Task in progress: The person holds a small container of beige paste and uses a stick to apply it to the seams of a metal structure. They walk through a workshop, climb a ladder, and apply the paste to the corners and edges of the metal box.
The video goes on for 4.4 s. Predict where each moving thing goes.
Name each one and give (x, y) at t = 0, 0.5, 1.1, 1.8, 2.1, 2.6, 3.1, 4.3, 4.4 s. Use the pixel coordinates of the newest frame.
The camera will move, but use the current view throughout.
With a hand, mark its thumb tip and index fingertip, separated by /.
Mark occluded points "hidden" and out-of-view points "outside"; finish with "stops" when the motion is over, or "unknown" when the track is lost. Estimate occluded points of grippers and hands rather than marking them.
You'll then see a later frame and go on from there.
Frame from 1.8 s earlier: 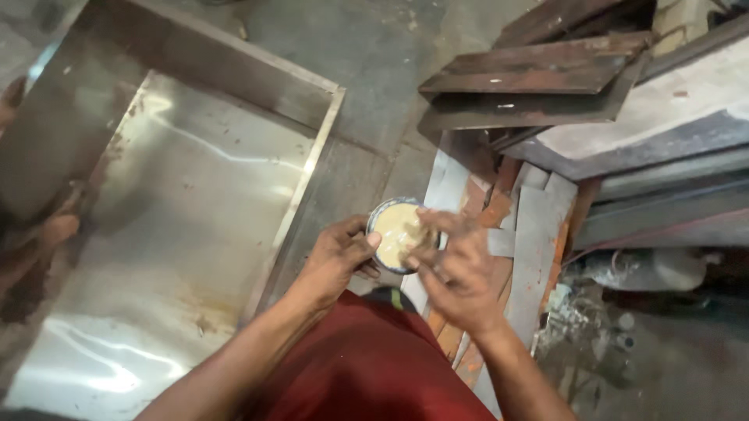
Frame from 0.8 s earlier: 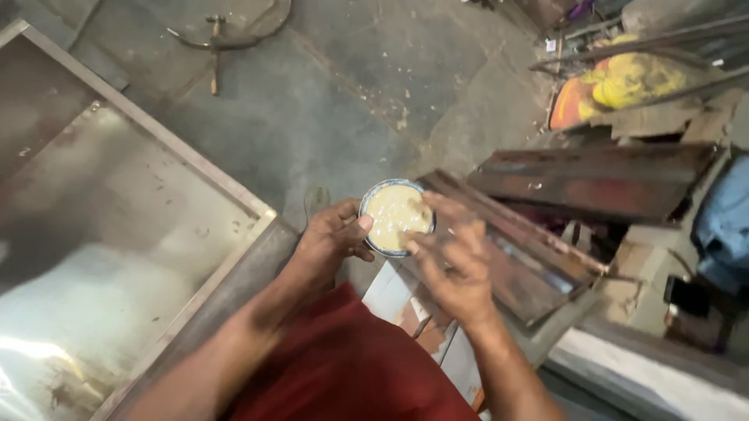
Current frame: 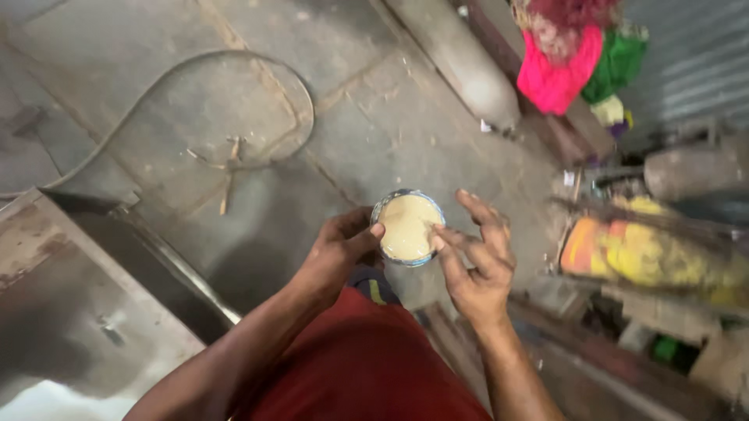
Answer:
small round container of beige paste: (408, 227) (389, 18) outside outside outside outside outside outside outside
thin applicator stick: (429, 229) (405, 18) hidden hidden hidden hidden hidden hidden outside
left hand: (381, 226)/(392, 220) (365, 19)/(373, 24) outside outside outside outside outside outside outside
right hand: (436, 239)/(439, 228) (420, 32)/(413, 18) outside outside outside outside outside outside outside

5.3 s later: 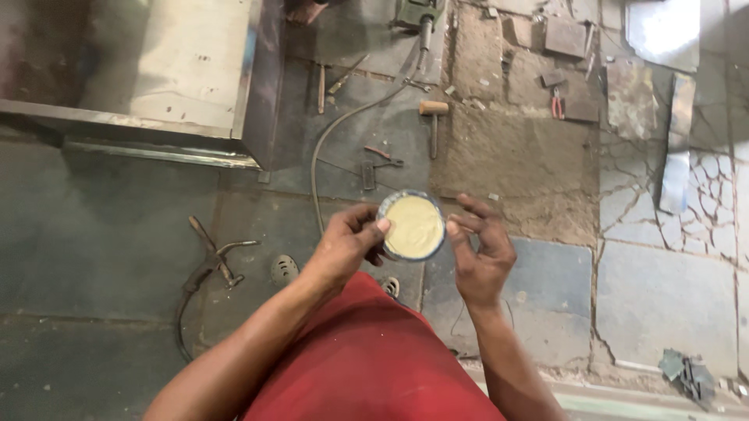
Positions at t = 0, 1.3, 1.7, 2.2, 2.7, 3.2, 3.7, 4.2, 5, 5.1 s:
small round container of beige paste: (411, 226) (414, 227) (407, 217) (418, 224) (409, 206) (424, 237) (420, 246) (424, 240) (420, 224) (420, 223)
thin applicator stick: (445, 219) (435, 213) (406, 238) (423, 227) (438, 216) hidden hidden hidden hidden hidden
left hand: (388, 221)/(396, 217) (390, 223)/(397, 221) (385, 215)/(391, 213) (398, 223)/(403, 216) (388, 207)/(392, 203) (400, 218)/(410, 221) (400, 226)/(410, 233) (406, 223)/(412, 228) (399, 213)/(406, 217) (397, 212)/(405, 215)
right hand: (450, 226)/(451, 219) (443, 217)/(445, 209) (411, 243)/(414, 236) (431, 213)/(433, 203) (449, 228)/(448, 221) (421, 252)/(424, 246) (417, 248)/(419, 244) (438, 223)/(443, 217) (443, 221)/(448, 221) (431, 238)/(433, 235)

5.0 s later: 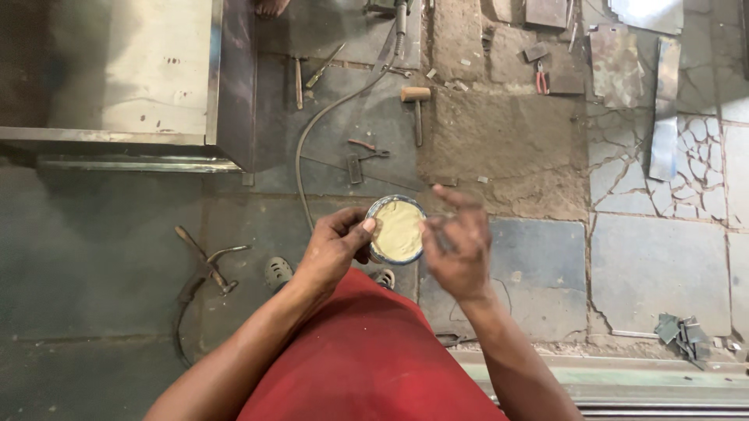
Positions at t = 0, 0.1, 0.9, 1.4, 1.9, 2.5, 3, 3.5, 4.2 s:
thin applicator stick: hidden hidden (425, 231) hidden hidden (429, 221) (421, 211) (423, 214) (427, 219)
right hand: (419, 226)/(424, 226) (408, 244)/(410, 241) (433, 240)/(434, 238) (422, 238)/(424, 236) (430, 232)/(434, 227) (434, 228)/(440, 221) (423, 222)/(426, 216) (412, 220)/(416, 215) (432, 229)/(437, 226)

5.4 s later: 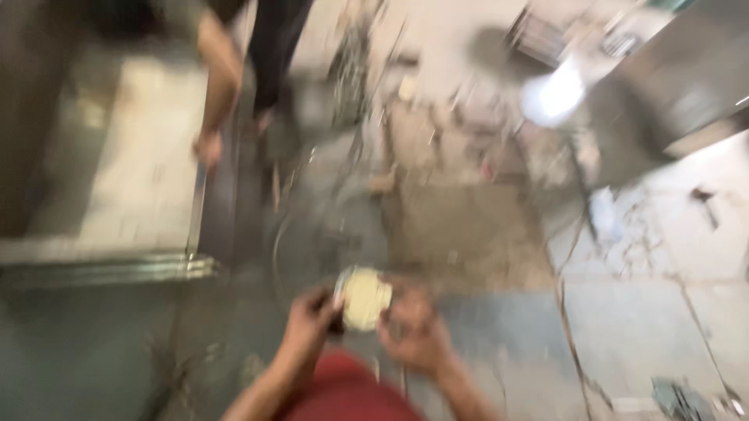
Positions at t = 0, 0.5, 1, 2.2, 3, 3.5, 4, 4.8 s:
small round container of beige paste: (364, 298) (360, 284) (357, 273) (380, 289) (384, 300) (387, 302) (376, 287) (425, 293)
thin applicator stick: hidden hidden hidden (402, 270) (397, 283) (394, 292) (402, 298) (442, 294)
right hand: (380, 325)/(381, 308) (384, 287)/(390, 284) (389, 284)/(390, 280) (413, 281)/(408, 271) (386, 317)/(378, 309) (409, 299)/(405, 291) (412, 301)/(409, 293) (451, 297)/(456, 293)

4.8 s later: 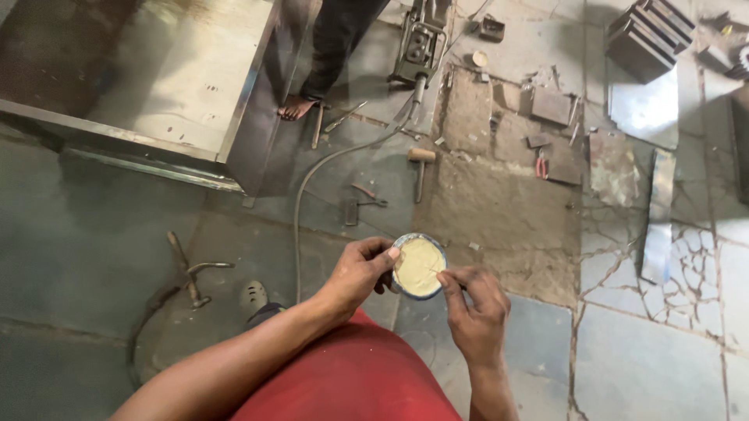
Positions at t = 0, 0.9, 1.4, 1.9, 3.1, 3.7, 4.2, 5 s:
small round container of beige paste: (419, 265) (456, 232) (441, 163) (439, 133) (485, 125) (473, 114) (471, 121) (442, 126)
thin applicator stick: (434, 270) (479, 239) (453, 166) (450, 134) (504, 115) (487, 93) (487, 101) (459, 106)
left hand: (397, 251)/(403, 258) (436, 216)/(440, 225) (422, 152)/(428, 161) (417, 127)/(423, 135) (468, 120)/(468, 127) (456, 111)/(458, 119) (454, 121)/(455, 125) (422, 125)/(426, 130)
right hand: (443, 276)/(449, 273) (484, 242)/(488, 240) (463, 173)/(466, 166) (461, 135)/(463, 129) (513, 117)/(515, 110) (495, 95)/(495, 86) (492, 101)/(494, 93) (466, 107)/(469, 99)

